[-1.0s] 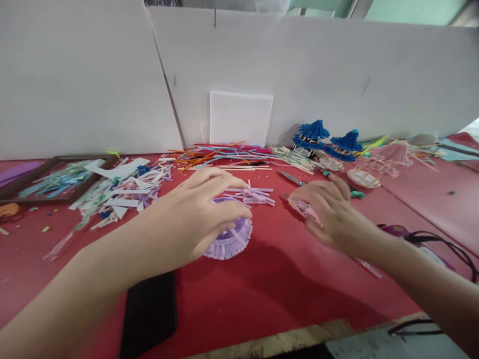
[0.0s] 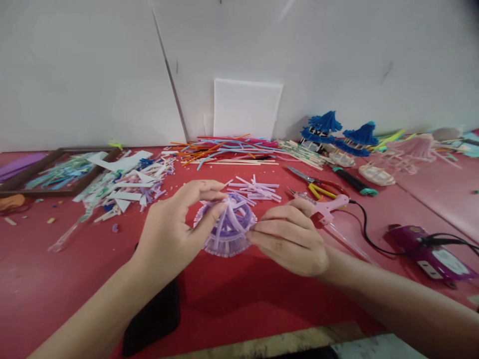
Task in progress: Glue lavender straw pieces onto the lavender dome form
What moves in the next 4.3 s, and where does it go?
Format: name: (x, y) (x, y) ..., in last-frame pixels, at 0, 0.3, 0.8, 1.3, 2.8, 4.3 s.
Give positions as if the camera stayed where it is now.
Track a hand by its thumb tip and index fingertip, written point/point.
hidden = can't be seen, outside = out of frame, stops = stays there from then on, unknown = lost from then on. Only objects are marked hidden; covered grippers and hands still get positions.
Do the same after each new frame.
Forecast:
left hand: (221, 203)/(220, 190) (220, 203)/(220, 192) (221, 214)/(222, 198) (221, 209)/(220, 199) (184, 205)/(197, 209) (184, 212)/(176, 218)
right hand: (257, 235)/(247, 240) (253, 237)/(246, 243) (251, 243)/(250, 248) (234, 209)/(234, 211) (257, 209)/(252, 214) (256, 221)/(248, 212)

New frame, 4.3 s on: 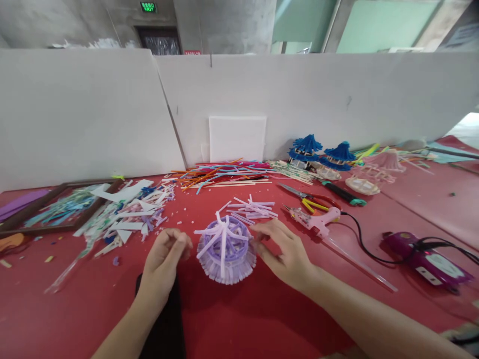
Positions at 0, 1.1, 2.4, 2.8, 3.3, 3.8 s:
lavender dome form: (227, 251) hidden (230, 263) stops
lavender straw piece: hidden hidden (260, 208) (267, 177) (247, 194) (256, 210)
right hand: (258, 241)/(250, 232) (258, 216)/(251, 216) (267, 215)/(252, 212) (253, 181)/(242, 171) (235, 200)/(236, 193) (236, 218)/(246, 224)

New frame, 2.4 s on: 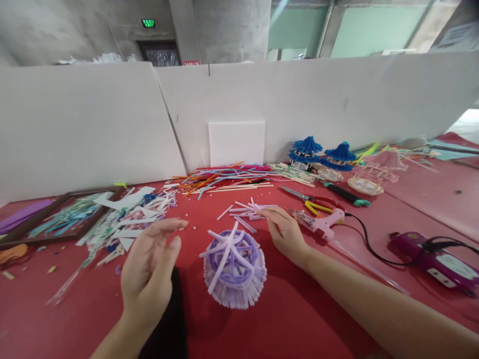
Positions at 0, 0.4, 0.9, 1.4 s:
lavender straw piece: (262, 211) (267, 180) (248, 198) (258, 214)
left hand: (178, 233)/(179, 224) (232, 197)/(232, 176) (227, 208)/(234, 214) (230, 221)/(238, 238)
right hand: (270, 218)/(254, 216) (254, 184)/(243, 175) (237, 204)/(237, 198) (238, 222)/(249, 228)

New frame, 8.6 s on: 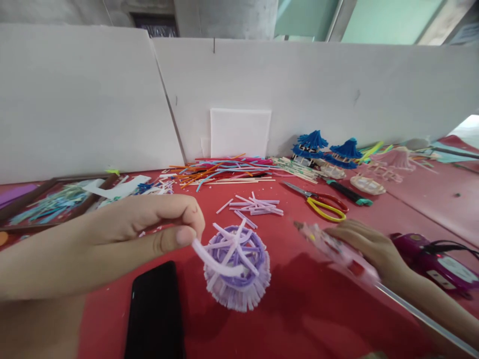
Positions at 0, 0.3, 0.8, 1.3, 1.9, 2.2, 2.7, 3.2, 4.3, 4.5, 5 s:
pink hot glue gun: (338, 253) (319, 222) (316, 220) stops
lavender straw piece: (216, 265) (254, 265) (273, 259) (258, 246) (250, 259) (249, 261) (248, 260) (248, 260) (243, 261) (242, 263) (251, 254)
left hand: (198, 229)/(197, 239) (228, 240)/(223, 253) (241, 235)/(241, 252) (238, 231)/(228, 247) (224, 243)/(233, 217) (227, 240)/(233, 216) (232, 247)/(240, 224) (238, 245)/(244, 221) (227, 243)/(242, 225) (228, 244)/(240, 233) (236, 247)/(239, 236)
right hand: (338, 237)/(322, 230) (336, 212)/(317, 207) (277, 282)/(274, 271) (280, 263)/(293, 271) (280, 281)/(272, 284) (275, 290)/(267, 291) (278, 286)/(267, 288) (273, 282)/(263, 282) (265, 283)/(257, 283) (264, 279)/(254, 281) (278, 269)/(267, 271)

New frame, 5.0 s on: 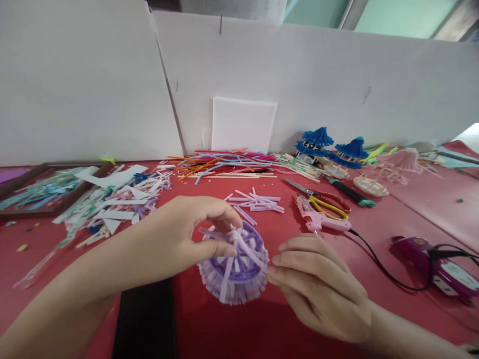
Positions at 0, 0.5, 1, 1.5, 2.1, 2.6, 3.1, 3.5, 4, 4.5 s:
pink hot glue gun: (317, 218) (317, 218) (317, 218) (317, 218) (317, 218) (317, 218) (317, 218) (318, 215) (353, 209) (308, 218)
lavender straw piece: (251, 252) (250, 249) (250, 250) (250, 251) (247, 248) (256, 254) (256, 254) (252, 253) (239, 259) (229, 264)
left hand: (235, 245)/(239, 233) (229, 242)/(236, 238) (239, 245)/(237, 237) (238, 245)/(236, 237) (235, 251)/(239, 225) (197, 199)/(205, 194) (170, 249)/(164, 214) (247, 266)/(202, 212) unknown
right hand: (280, 270)/(268, 272) (283, 256)/(267, 259) (281, 255)/(263, 260) (279, 258)/(265, 262) (249, 245)/(249, 244) (261, 224)/(258, 226) (336, 224)/(319, 206) (327, 224)/(316, 208) (327, 220)/(323, 216) (294, 236)/(292, 238)

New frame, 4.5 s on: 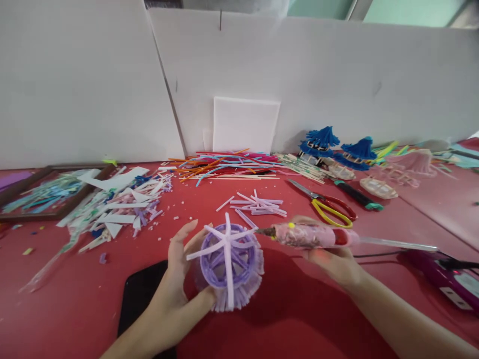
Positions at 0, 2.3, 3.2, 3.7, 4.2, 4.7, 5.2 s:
pink hot glue gun: (313, 236) (317, 266) (300, 278) (307, 274) (316, 271) (322, 264) (339, 251)
lavender straw piece: (229, 273) (225, 268) (222, 264) stops
left hand: (220, 274)/(194, 225) (214, 273)/(201, 234) (212, 263)/(200, 245) (213, 262)/(201, 242) (211, 261)/(201, 240) (209, 260)/(195, 231) (212, 263)/(197, 230)
right hand: (297, 244)/(295, 246) (304, 268)/(294, 255) (298, 257)/(293, 259) (310, 267)/(304, 265) (318, 265)/(314, 265) (323, 261)/(322, 263) (336, 253)/(327, 238)

